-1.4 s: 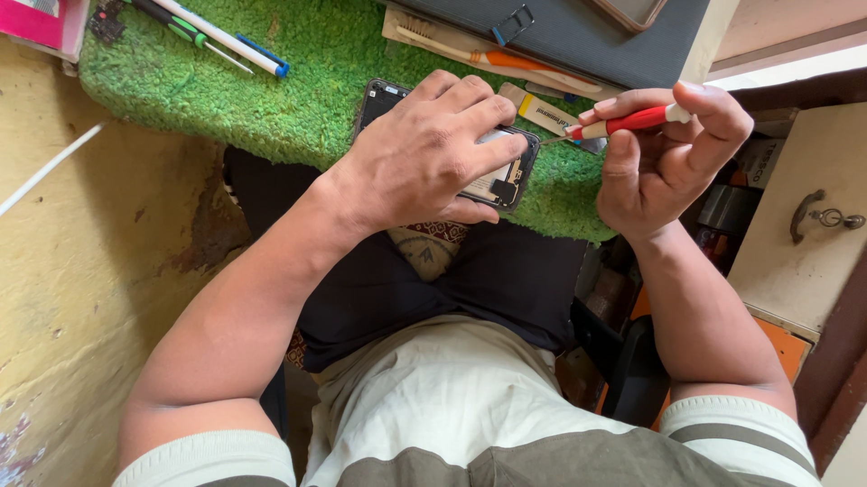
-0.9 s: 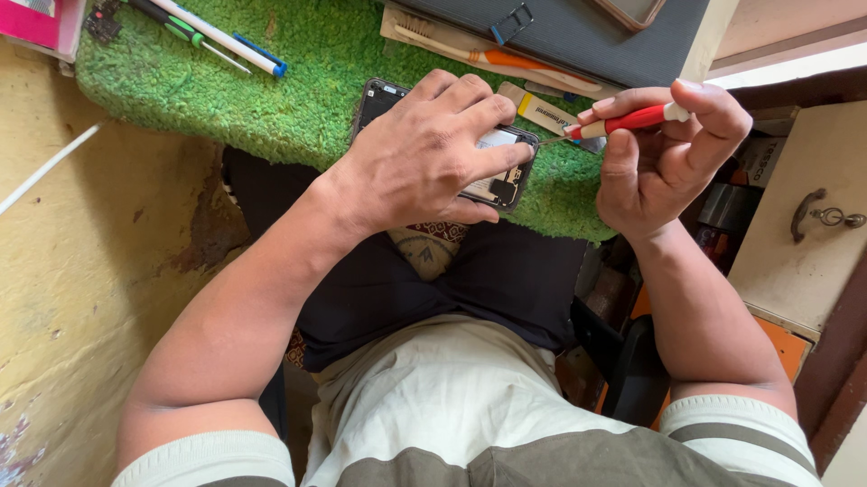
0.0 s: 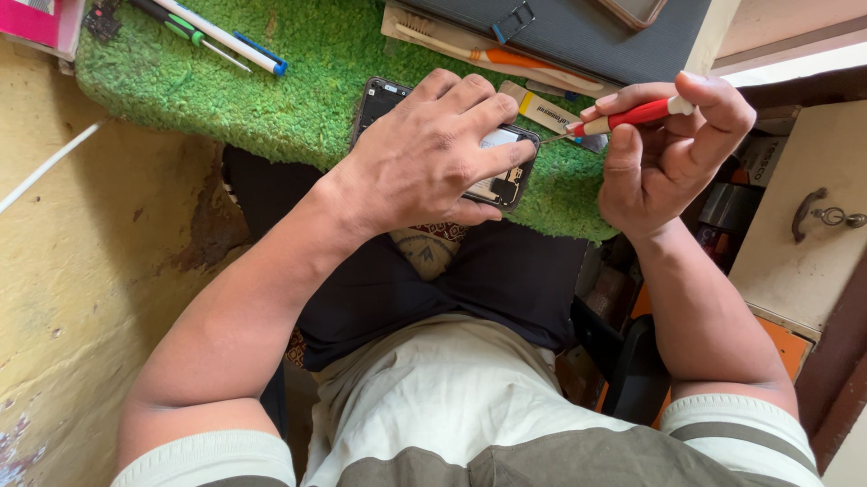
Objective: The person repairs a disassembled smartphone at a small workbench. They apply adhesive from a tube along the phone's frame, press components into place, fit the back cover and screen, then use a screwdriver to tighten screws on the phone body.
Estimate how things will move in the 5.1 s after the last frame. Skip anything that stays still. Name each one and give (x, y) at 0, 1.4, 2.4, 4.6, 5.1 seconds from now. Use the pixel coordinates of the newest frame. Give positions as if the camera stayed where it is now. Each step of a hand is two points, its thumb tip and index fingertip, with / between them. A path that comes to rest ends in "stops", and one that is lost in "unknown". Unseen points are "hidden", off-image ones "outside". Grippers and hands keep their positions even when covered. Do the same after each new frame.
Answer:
red and white screwdriver: (626, 118) (568, 126) (584, 129) hidden hidden
right hand: (622, 126)/(685, 83) (543, 140)/(564, 106) (555, 135)/(580, 97) unknown

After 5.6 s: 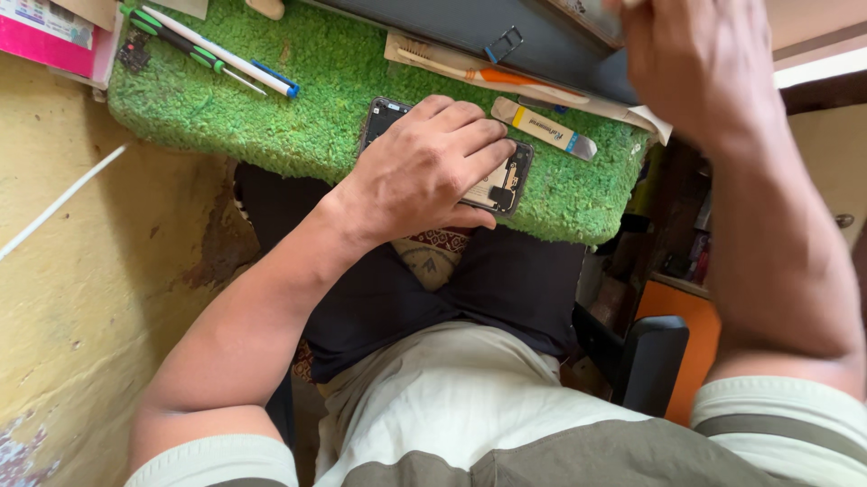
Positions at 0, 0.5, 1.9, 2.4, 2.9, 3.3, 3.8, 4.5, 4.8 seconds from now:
red and white screwdriver: (612, 5) (538, 145) (549, 142) (608, 127) (646, 111) (607, 117) (601, 116) (590, 128) (561, 126)
right hand: (641, 9)/(626, 9) (542, 151)/(530, 135) (539, 148)/(532, 137) (576, 129)/(578, 105) (654, 96)/(690, 69) (615, 109)/(642, 89) (604, 109)/(632, 90) (572, 131)/(597, 96) (560, 130)/(557, 81)

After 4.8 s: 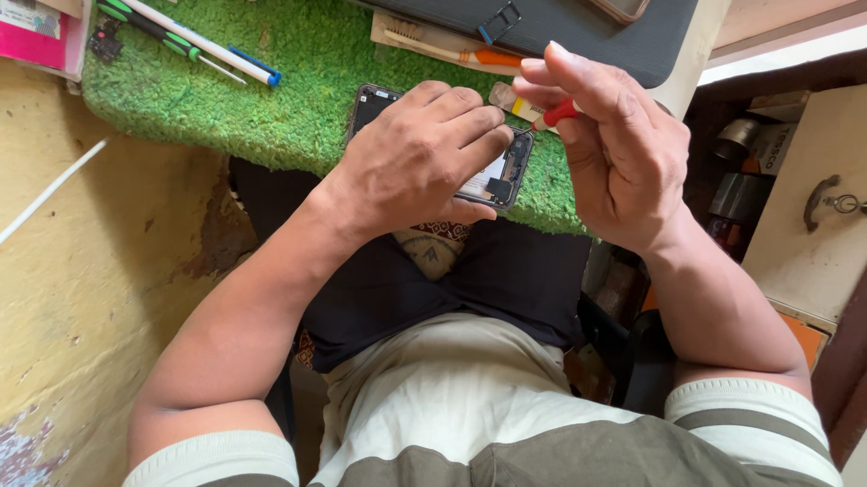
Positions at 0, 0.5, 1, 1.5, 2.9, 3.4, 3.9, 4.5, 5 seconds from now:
red and white screwdriver: (562, 111) (569, 107) (571, 107) (559, 97) hidden hidden hidden (544, 199) (651, 142)
left hand: (479, 218)/(504, 133) (483, 215)/(506, 127) (487, 213)/(508, 127) (485, 212)/(503, 130) (484, 202)/(514, 115) (483, 204)/(513, 119) (483, 197)/(503, 177) (487, 187)/(499, 174) (485, 192)/(503, 185)
right hand: (562, 115)/(558, 62) (542, 108)/(556, 61) (552, 88)/(567, 44) (539, 114)/(561, 62) unknown

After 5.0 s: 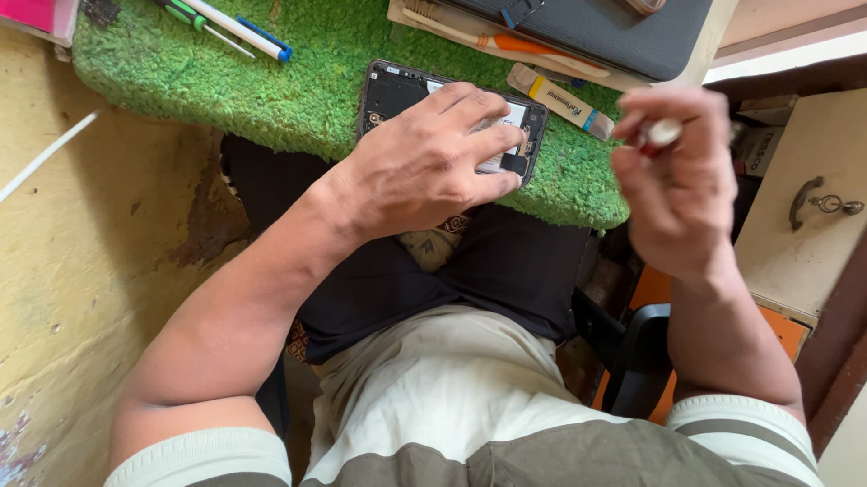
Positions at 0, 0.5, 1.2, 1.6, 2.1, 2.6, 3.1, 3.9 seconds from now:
red and white screwdriver: (656, 137) (631, 133) (602, 145) (597, 153) (598, 153) (603, 150) (601, 147) (558, 177)
left hand: (489, 182)/(507, 176) (492, 191)/(517, 183) (487, 189)/(508, 180) (489, 189)/(505, 179) (492, 191)/(507, 181) (492, 188)/(507, 178) (485, 182)/(500, 172) (485, 175)/(501, 159)
right hand: (618, 152)/(636, 111) (636, 139)/(683, 79) (600, 150)/(640, 97) (594, 159)/(631, 115) (597, 161)/(635, 115) (601, 159)/(644, 115) (603, 154)/(648, 105) (540, 178)/(539, 163)

